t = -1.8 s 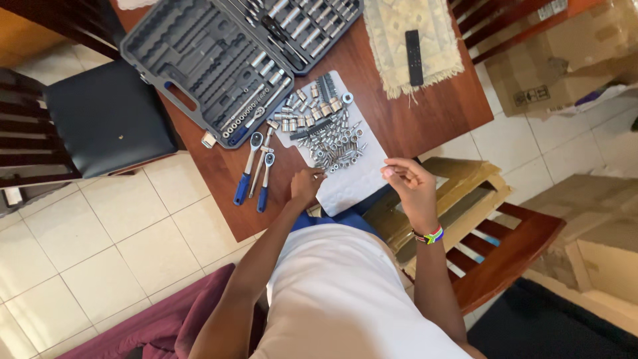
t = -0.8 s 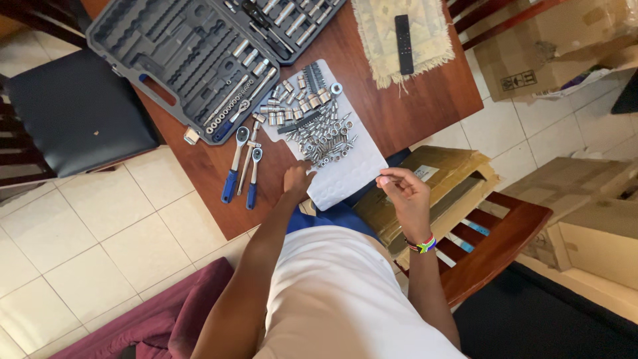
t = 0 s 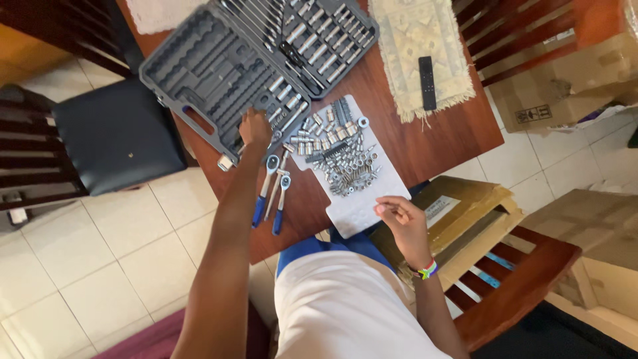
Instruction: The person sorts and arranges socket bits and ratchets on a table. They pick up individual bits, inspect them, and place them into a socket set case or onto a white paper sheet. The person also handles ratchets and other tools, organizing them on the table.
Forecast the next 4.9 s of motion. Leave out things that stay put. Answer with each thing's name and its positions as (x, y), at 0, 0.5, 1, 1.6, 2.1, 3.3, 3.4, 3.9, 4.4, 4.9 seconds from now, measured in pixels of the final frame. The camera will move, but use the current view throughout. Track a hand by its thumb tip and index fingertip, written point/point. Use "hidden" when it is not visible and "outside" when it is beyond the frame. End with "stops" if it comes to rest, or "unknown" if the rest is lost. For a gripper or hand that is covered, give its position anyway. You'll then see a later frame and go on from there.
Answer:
small chrome socket: hidden (257, 107) (296, 139) (339, 217) (333, 229) (330, 239) (332, 237) (340, 237) (351, 233) (338, 194)
left hand: (265, 122)/(265, 114) (260, 120)/(262, 116) (300, 138)/(298, 134) (331, 223)/(331, 212) (330, 239)/(328, 223) (323, 248)/(326, 232) (325, 245)/(329, 231) (332, 243)/(337, 229) (345, 240)/(350, 226) (342, 195)/(338, 188)
right hand: (380, 209)/(378, 202) (381, 207)/(379, 199) (365, 200)/(364, 189) (346, 222)/(346, 209) (341, 235)/(342, 222) (337, 244)/(341, 228) (341, 243)/(344, 228) (347, 244)/(352, 229) (356, 241)/(364, 228) (411, 206)/(409, 192)

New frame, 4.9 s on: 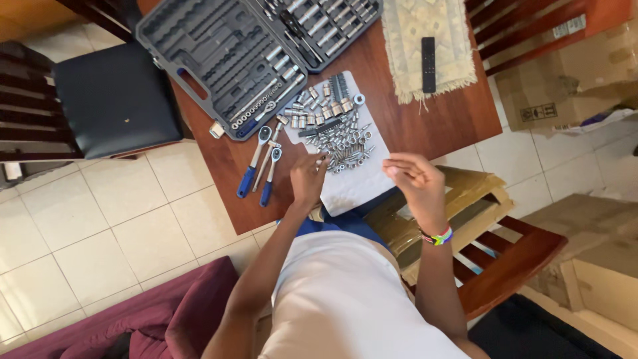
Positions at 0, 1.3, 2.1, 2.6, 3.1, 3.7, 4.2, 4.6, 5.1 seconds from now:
gray socket set case: (263, 36) (263, 36) (263, 36) (263, 36) (266, 19) (263, 23) (262, 29) stops
white sheet with socket bits: (338, 144) (338, 144) (338, 144) (338, 144) (338, 144) (338, 144) (363, 135) stops
left hand: (328, 163)/(325, 156) (293, 198)/(289, 192) (227, 205)/(228, 198) (258, 160)/(255, 152) (267, 133)/(257, 108) (274, 119)/(266, 101) (303, 118)/(303, 112) (308, 116)/(304, 113) (309, 114)/(306, 114)
right hand: (392, 171)/(392, 157) (389, 169)/(387, 161) (294, 225)/(294, 218) (324, 169)/(325, 162) (293, 78)/(307, 76) (303, 79)/(304, 89) (359, 58)/(356, 57) (367, 76)/(364, 71) (365, 76)/(366, 74)

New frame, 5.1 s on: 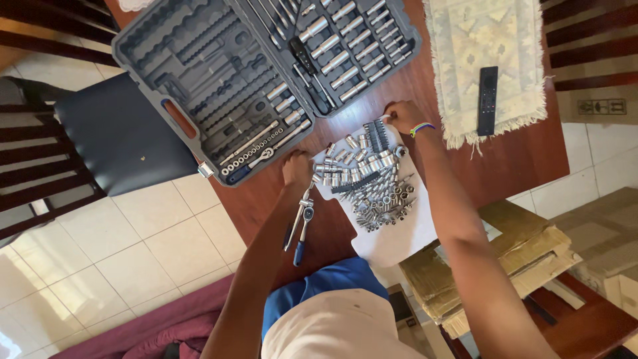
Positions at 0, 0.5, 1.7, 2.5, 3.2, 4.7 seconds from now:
white sheet with socket bits: (377, 188) (373, 175) stops
long chrome extension bar: (256, 138) (256, 138) (256, 138) (256, 138) (256, 138) (242, 140)
left hand: (312, 161)/(310, 159) (310, 147)/(308, 143) (226, 223)/(228, 217) (215, 213)/(216, 205) (247, 130)/(266, 120) (247, 133)/(245, 123)
right hand: (384, 120)/(386, 117) (384, 105)/(386, 102) (296, 242)/(297, 239) (264, 252)/(266, 248) (300, 214)/(306, 206) (279, 194)/(282, 188)

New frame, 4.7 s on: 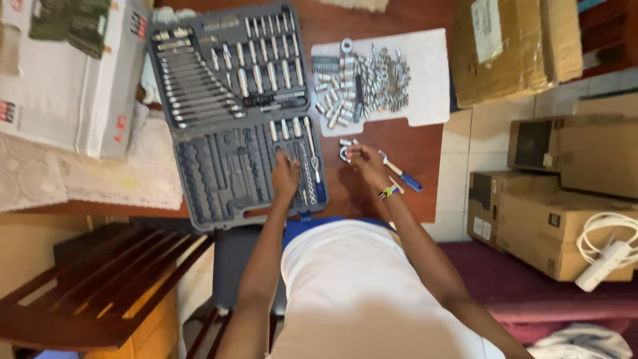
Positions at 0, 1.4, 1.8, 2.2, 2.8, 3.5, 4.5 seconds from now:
long chrome extension bar: (298, 168) (330, 180) (325, 193) (315, 198) (368, 194) (406, 203) (391, 207)
left hand: (294, 159)/(287, 157) (309, 175)/(316, 164) (297, 176)/(307, 168) (295, 190)/(303, 185) (355, 184)/(358, 184) (390, 186)/(392, 188) (371, 189)/(375, 191)
right hand: (350, 156)/(347, 152) (352, 183)/(344, 183) (335, 204)/(337, 193) (330, 209)/(331, 199) (383, 206)/(380, 197) (411, 214)/(415, 211) (393, 216)/(392, 215)

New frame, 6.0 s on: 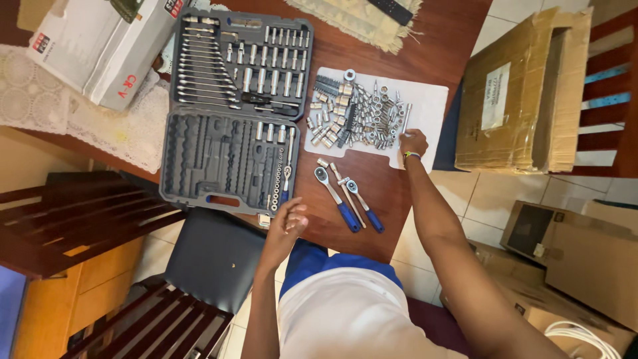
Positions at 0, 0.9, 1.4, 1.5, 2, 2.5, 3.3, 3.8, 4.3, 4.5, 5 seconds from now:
short chrome extension bar: (269, 201) (269, 201) (269, 201) (269, 201) (267, 201) (265, 202) (327, 192) (334, 197) (415, 133) (418, 100) (408, 100)
left hand: (305, 221)/(300, 199) (262, 179)/(262, 177) (266, 206)/(269, 193) (264, 208)/(269, 194) (269, 202)/(268, 194) (268, 202)/(261, 201) (319, 190)/(323, 186) (337, 201)/(338, 191) (310, 168)/(310, 161) (303, 174)/(304, 169) (300, 173)/(301, 170)
right hand: (401, 134)/(407, 131) (347, 228)/(347, 224) (328, 233)/(328, 229) (330, 237)/(330, 233) (326, 216)/(327, 212) (343, 213)/(343, 209) (329, 201)/(331, 190) (336, 208)/(338, 200) (418, 133)/(416, 131) (419, 108)/(420, 104) (408, 102)/(412, 102)

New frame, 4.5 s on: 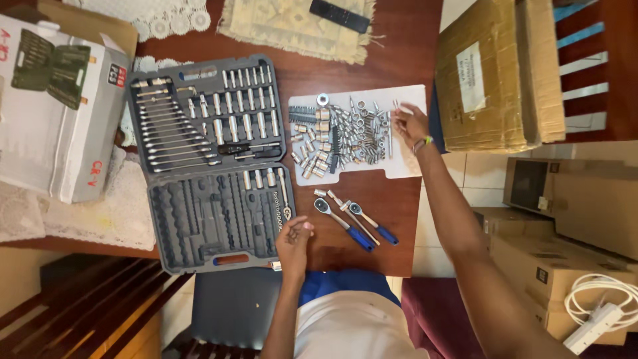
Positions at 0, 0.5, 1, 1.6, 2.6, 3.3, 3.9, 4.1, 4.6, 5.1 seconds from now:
short chrome extension bar: (397, 106) (385, 105) (380, 109) stops
small chrome socket adapter: hidden hidden hidden hidden (265, 190) (296, 223) (309, 294) (313, 299) (319, 298) (323, 288)
left hand: (308, 226)/(306, 218) (304, 224)/(303, 219) (285, 229)/(285, 224) (275, 235)/(275, 233) (276, 192)/(272, 192) (295, 227)/(292, 219) (302, 303)/(304, 294) (307, 309)/(307, 299) (312, 309)/(310, 297) (319, 295)/(317, 284)
right hand: (400, 113)/(399, 108) (385, 107)/(390, 104) (409, 129)/(408, 124) (330, 250)/(330, 243) (342, 262)/(342, 254) (332, 265)/(334, 247) (321, 290)/(320, 283) (324, 299)/(325, 290) (328, 301)/(331, 291) (329, 295)/(326, 280)

